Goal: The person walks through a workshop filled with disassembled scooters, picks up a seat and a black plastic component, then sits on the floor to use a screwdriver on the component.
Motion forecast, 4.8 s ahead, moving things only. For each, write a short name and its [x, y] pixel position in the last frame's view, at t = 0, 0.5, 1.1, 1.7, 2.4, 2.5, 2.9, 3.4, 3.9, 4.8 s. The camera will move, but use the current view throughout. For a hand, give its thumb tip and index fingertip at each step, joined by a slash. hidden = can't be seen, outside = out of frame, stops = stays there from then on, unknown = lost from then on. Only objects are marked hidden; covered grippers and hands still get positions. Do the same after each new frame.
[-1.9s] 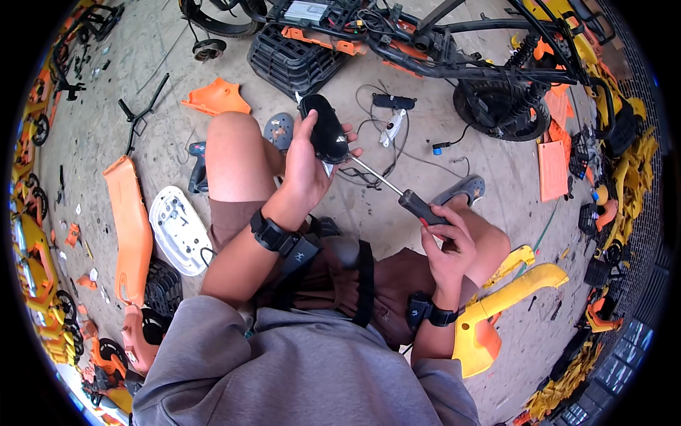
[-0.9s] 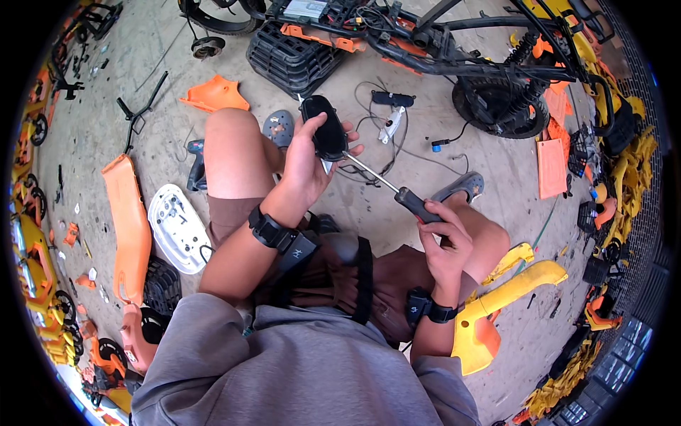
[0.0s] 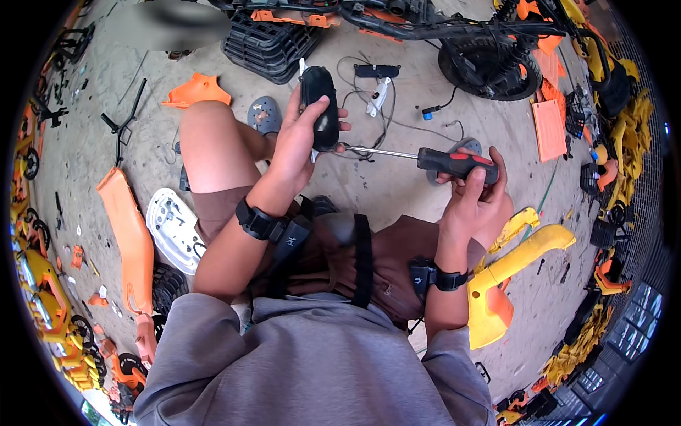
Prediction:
black oval plastic display unit: [320, 108] [328, 113] [325, 116] [328, 115] [333, 102] [351, 103] [352, 96] [337, 118] stops
screwdriver with black and red handle: [425, 159] [418, 164] [450, 138] [559, 47] [436, 121] [433, 119] [444, 122] [432, 174] [420, 174] [413, 166]
left hand: [325, 100]/[321, 87] [337, 106]/[326, 93] [334, 109]/[320, 94] [334, 110]/[330, 100] [312, 85]/[347, 77] [329, 94]/[362, 72] [346, 81]/[358, 74] [344, 106]/[341, 99] [349, 108]/[336, 96] [351, 113]/[330, 99]
right hand: [480, 168]/[491, 149] [469, 171]/[481, 151] [484, 165]/[476, 153] [544, 85]/[552, 72] [446, 151]/[443, 138] [445, 149]/[443, 135] [469, 153]/[467, 144] [489, 183]/[469, 172] [473, 176]/[458, 168] [463, 171]/[472, 136]

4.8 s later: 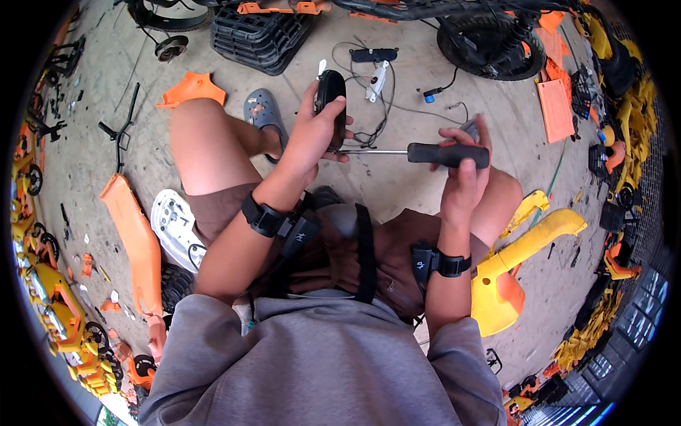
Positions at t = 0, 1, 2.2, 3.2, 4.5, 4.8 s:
black oval plastic display unit: [332, 110] [329, 114] [326, 113] [322, 116] stops
screwdriver with black and red handle: [414, 152] [407, 143] [404, 140] [398, 142] stops
left hand: [345, 99]/[323, 86] [341, 105]/[320, 92] [337, 106]/[330, 103] [317, 102]/[331, 110] stops
right hand: [468, 156]/[477, 118] [475, 146]/[482, 120] [465, 141]/[472, 119] [451, 137]/[469, 111] [447, 133]/[457, 111] [441, 133]/[455, 108]

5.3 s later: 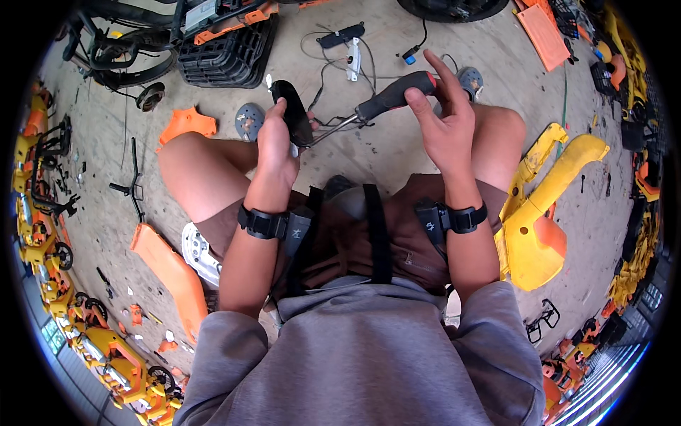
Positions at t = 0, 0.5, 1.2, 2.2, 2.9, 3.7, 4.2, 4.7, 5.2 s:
black oval plastic display unit: [293, 113] [298, 111] [294, 106] [289, 104] [287, 103] [292, 102] [291, 102] [292, 99] [290, 92]
screwdriver with black and red handle: [364, 112] [370, 108] [381, 111] [381, 131] [376, 126] [401, 126] [397, 125] [422, 121] [393, 125]
left hand: [282, 101]/[300, 104] [286, 100]/[306, 102] [280, 96]/[301, 94] [272, 95]/[301, 92] [273, 93]/[301, 92] [281, 93]/[306, 92] [279, 92]/[303, 91] [267, 97]/[301, 85] [268, 93]/[299, 77]
right hand: [414, 91]/[424, 57] [416, 86]/[426, 55] [420, 84]/[439, 83] [382, 135]/[382, 131] [379, 127]/[383, 116] [410, 122]/[417, 114] [411, 122]/[417, 112] [470, 132]/[464, 115] [440, 141]/[438, 118]

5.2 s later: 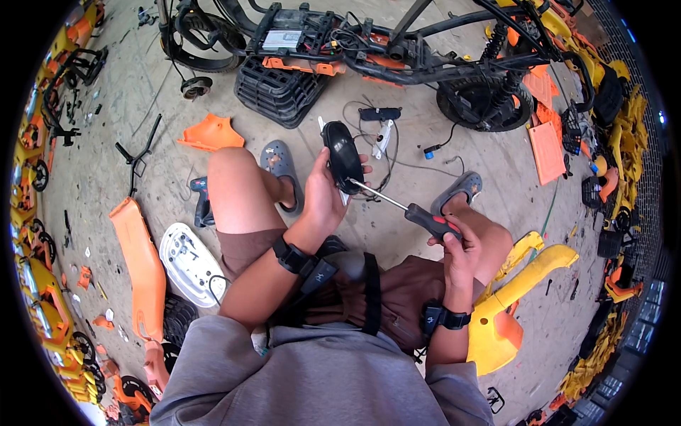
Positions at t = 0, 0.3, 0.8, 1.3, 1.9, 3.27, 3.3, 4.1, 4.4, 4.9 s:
left hand: [325, 150]/[354, 147] [325, 150]/[353, 149] [324, 150]/[351, 150] [322, 148]/[349, 148] [322, 148]/[351, 148] [332, 149]/[348, 148] [333, 149]/[348, 148] [341, 152]/[349, 148] stops
right hand: [444, 233]/[446, 216] [435, 236]/[440, 217] [433, 237]/[439, 217] [431, 239]/[437, 218] [434, 238]/[441, 218] [434, 237]/[439, 219] [434, 237]/[439, 219] [438, 225]/[447, 206] [440, 223]/[442, 208] [443, 221]/[462, 197]

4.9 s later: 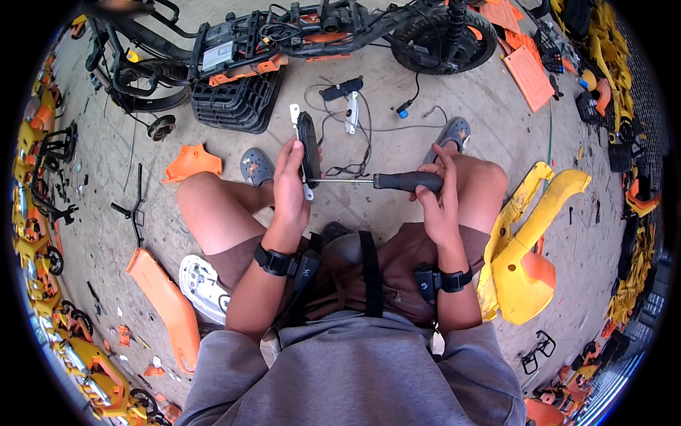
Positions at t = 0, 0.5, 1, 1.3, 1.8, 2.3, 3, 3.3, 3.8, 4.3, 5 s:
right hand: [420, 180]/[434, 148] [416, 184]/[422, 153] [415, 178]/[420, 155] [415, 174]/[420, 155] [417, 178]/[420, 155] [414, 179]/[419, 157] [411, 179]/[417, 159] [412, 181]/[416, 159] [412, 176]/[416, 158] [408, 181]/[409, 173] [405, 182]/[405, 180]

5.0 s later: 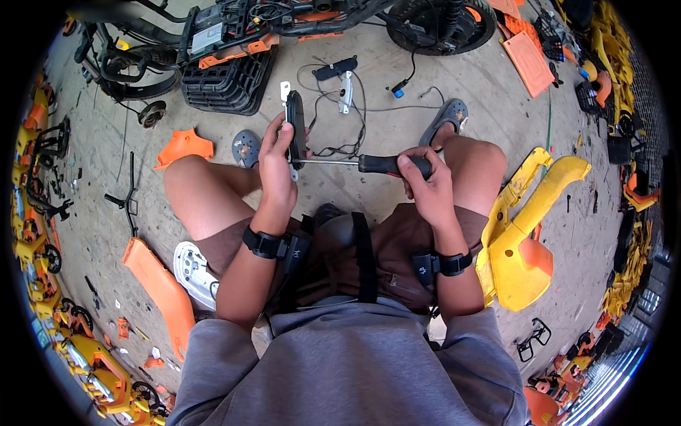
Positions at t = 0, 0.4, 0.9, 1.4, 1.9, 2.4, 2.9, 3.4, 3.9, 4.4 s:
black oval plastic display unit: [297, 130] [287, 132] [300, 132] [299, 132] [298, 132] [298, 129] [317, 133] [319, 130] [324, 130] [325, 129]
screwdriver with black and red handle: [365, 164] [395, 144] [379, 169] [373, 167] [368, 167] [381, 152] [395, 143] [383, 148] [381, 141] [376, 142]
left hand: [287, 124]/[290, 112] [273, 126]/[289, 123] [284, 123]/[306, 125] [282, 123]/[305, 124] [281, 124]/[304, 125] [281, 121]/[305, 120] [296, 122]/[322, 118] [291, 118]/[328, 112] [304, 122]/[330, 115] [305, 121]/[330, 117]
right hand: [401, 161]/[401, 158] [427, 142]/[434, 142] [381, 171]/[387, 175] [376, 168]/[382, 173] [372, 169]/[376, 175] [393, 152]/[399, 151] [427, 172]/[425, 150] [412, 180]/[416, 155] [408, 178]/[412, 153] [402, 180]/[407, 153]

